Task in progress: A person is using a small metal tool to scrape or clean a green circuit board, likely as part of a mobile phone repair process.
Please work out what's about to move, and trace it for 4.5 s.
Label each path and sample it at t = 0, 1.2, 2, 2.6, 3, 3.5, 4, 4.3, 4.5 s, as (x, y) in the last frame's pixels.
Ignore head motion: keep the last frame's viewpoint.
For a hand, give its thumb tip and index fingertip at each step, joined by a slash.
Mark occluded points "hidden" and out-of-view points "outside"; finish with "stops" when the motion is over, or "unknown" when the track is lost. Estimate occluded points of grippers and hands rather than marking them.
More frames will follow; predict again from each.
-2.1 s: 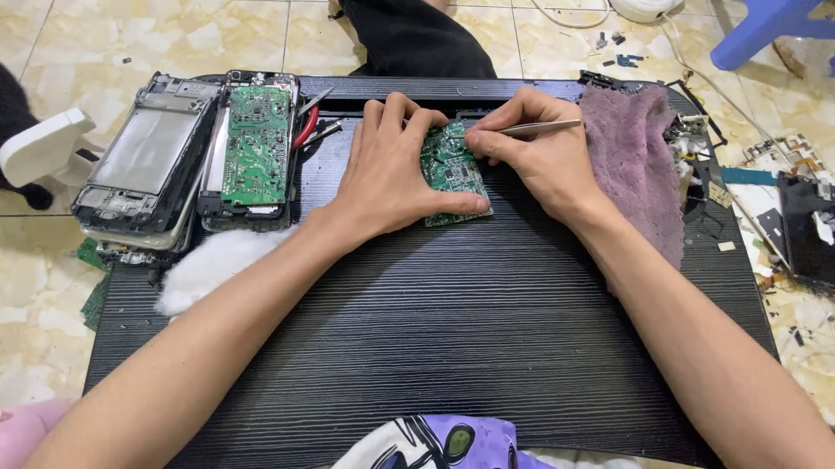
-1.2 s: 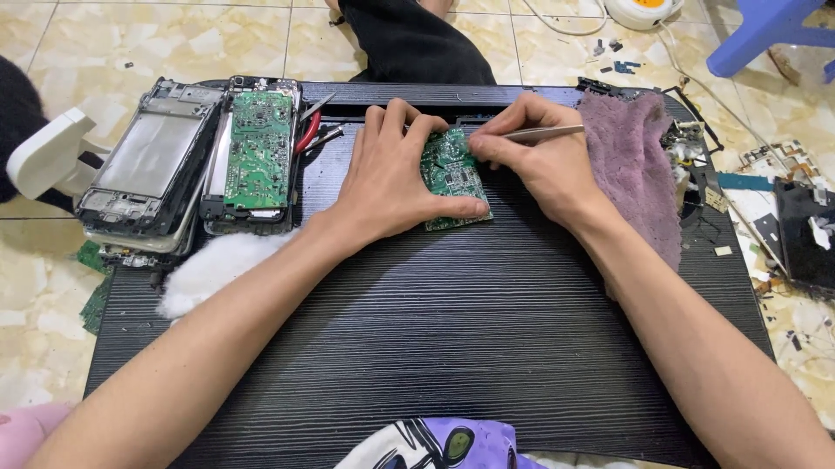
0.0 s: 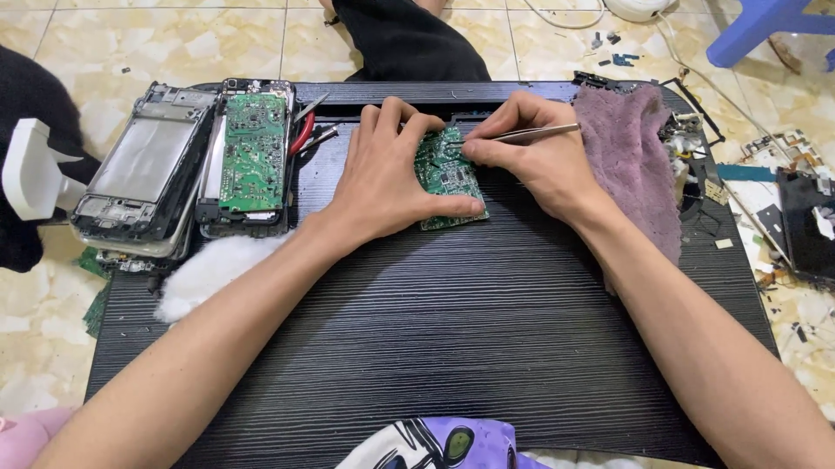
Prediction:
right hand: (469, 153)/(486, 144) (472, 142)/(494, 138) (468, 137)/(487, 133) (464, 134)/(482, 135) (461, 144)/(478, 140) stops

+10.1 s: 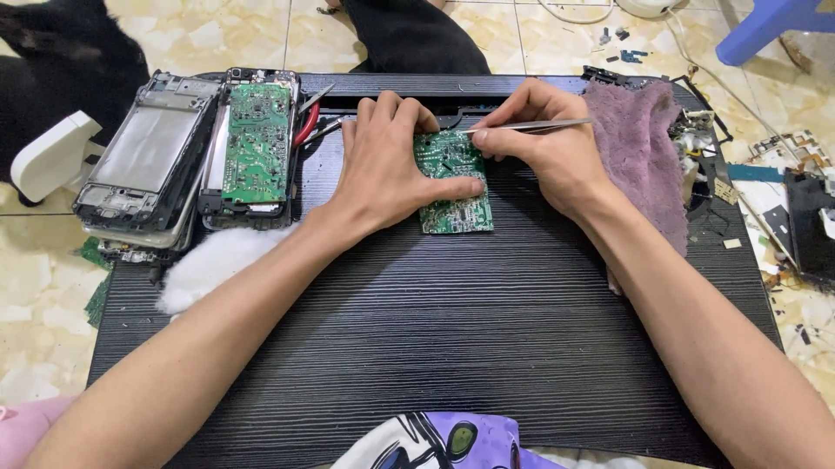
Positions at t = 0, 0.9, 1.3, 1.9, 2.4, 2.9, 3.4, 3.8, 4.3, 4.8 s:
small green circuit board: (451, 180) (419, 157) (419, 141) (425, 136) (429, 140) (429, 139) (432, 136) (434, 138) (433, 135) (422, 134)
left hand: (480, 192)/(431, 129) (427, 163)/(437, 101) (423, 148)/(441, 91) (424, 145)/(443, 93) (424, 148)/(438, 100) (425, 149)/(441, 102) (430, 145)/(446, 98) (432, 146)/(448, 100) (431, 145)/(445, 97) (421, 143)/(433, 96)

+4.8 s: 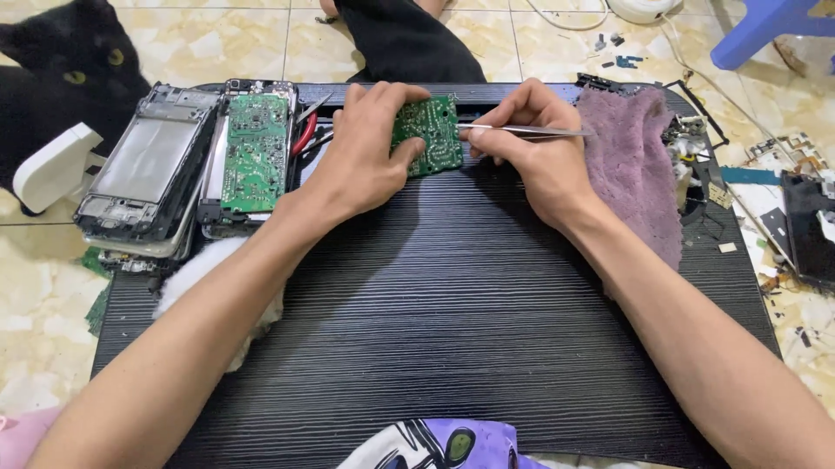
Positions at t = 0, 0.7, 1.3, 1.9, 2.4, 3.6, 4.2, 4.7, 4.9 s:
metal tweezers: (523, 129) (521, 129) (516, 134) (526, 117) (516, 124) (517, 144) stops
left hand: (414, 147)/(424, 100) (424, 154)/(433, 105) (423, 155)/(425, 106) (426, 155)/(431, 101) (455, 175)/(421, 108) stops
right hand: (476, 135)/(497, 120) (474, 134)/(497, 122) (465, 137)/(484, 128) (485, 123)/(502, 106) (475, 140)/(493, 127) (466, 157)/(487, 157) (466, 160)/(485, 158) (466, 160)/(487, 160) (464, 164)/(481, 162)

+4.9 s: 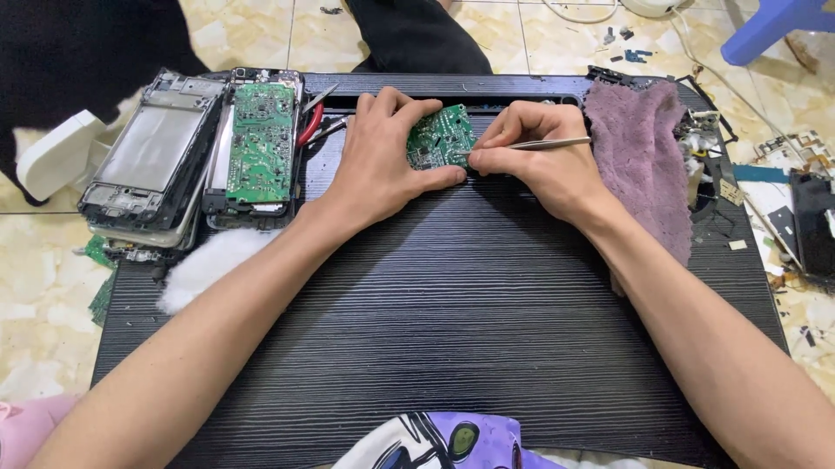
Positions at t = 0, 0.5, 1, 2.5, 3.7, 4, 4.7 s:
left hand: (459, 176)/(435, 103) (460, 174)/(435, 103) (462, 178)/(437, 100) (460, 184)/(448, 99) (438, 179)/(445, 94) stops

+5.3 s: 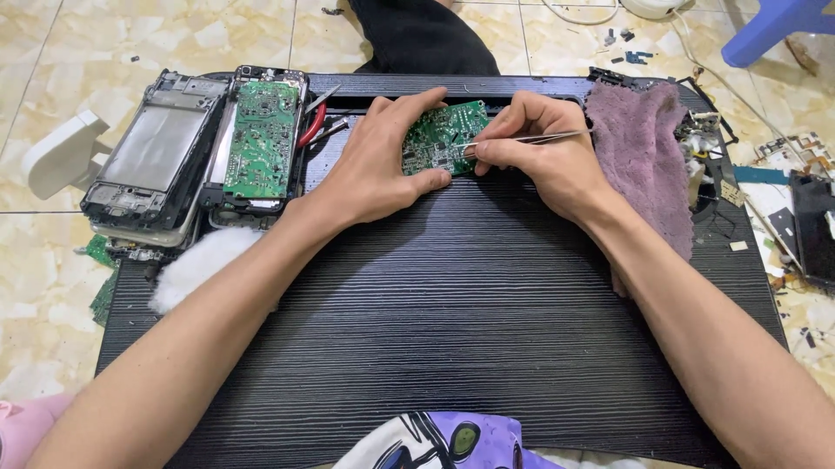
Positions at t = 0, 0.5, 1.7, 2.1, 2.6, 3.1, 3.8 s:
metal tweezers: (527, 139) (526, 141) (518, 163) (517, 159) (522, 150) stops
right hand: (481, 149)/(495, 144) (476, 150)/(493, 150) (468, 161)/(482, 154) (469, 157)/(480, 154) (476, 147)/(486, 142) (476, 151)/(487, 145) (475, 154)/(487, 148)

